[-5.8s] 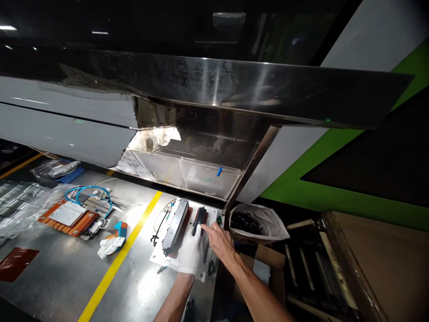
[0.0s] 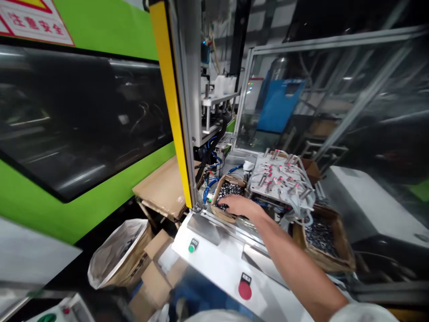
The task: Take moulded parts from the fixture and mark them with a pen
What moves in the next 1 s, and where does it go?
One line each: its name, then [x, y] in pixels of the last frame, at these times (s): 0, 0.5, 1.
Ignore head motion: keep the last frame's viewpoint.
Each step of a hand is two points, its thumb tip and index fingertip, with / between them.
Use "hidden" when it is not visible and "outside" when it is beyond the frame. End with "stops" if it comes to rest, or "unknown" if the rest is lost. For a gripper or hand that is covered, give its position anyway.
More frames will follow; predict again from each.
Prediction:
right hand: [229, 208]/[219, 206] [224, 219]/[221, 217] [298, 275]/[298, 277]

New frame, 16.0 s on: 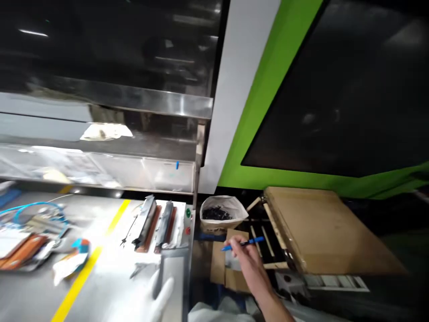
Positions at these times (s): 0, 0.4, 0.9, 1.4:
blue marker pen: [243, 243] [229, 238] [224, 238] [212, 239]
black rectangular moulded frame: hidden [188, 294] [185, 303] [187, 317]
right hand: [231, 242]/[226, 247] [214, 237]/[216, 244] [212, 235]/[211, 239] [198, 237]/[198, 241]

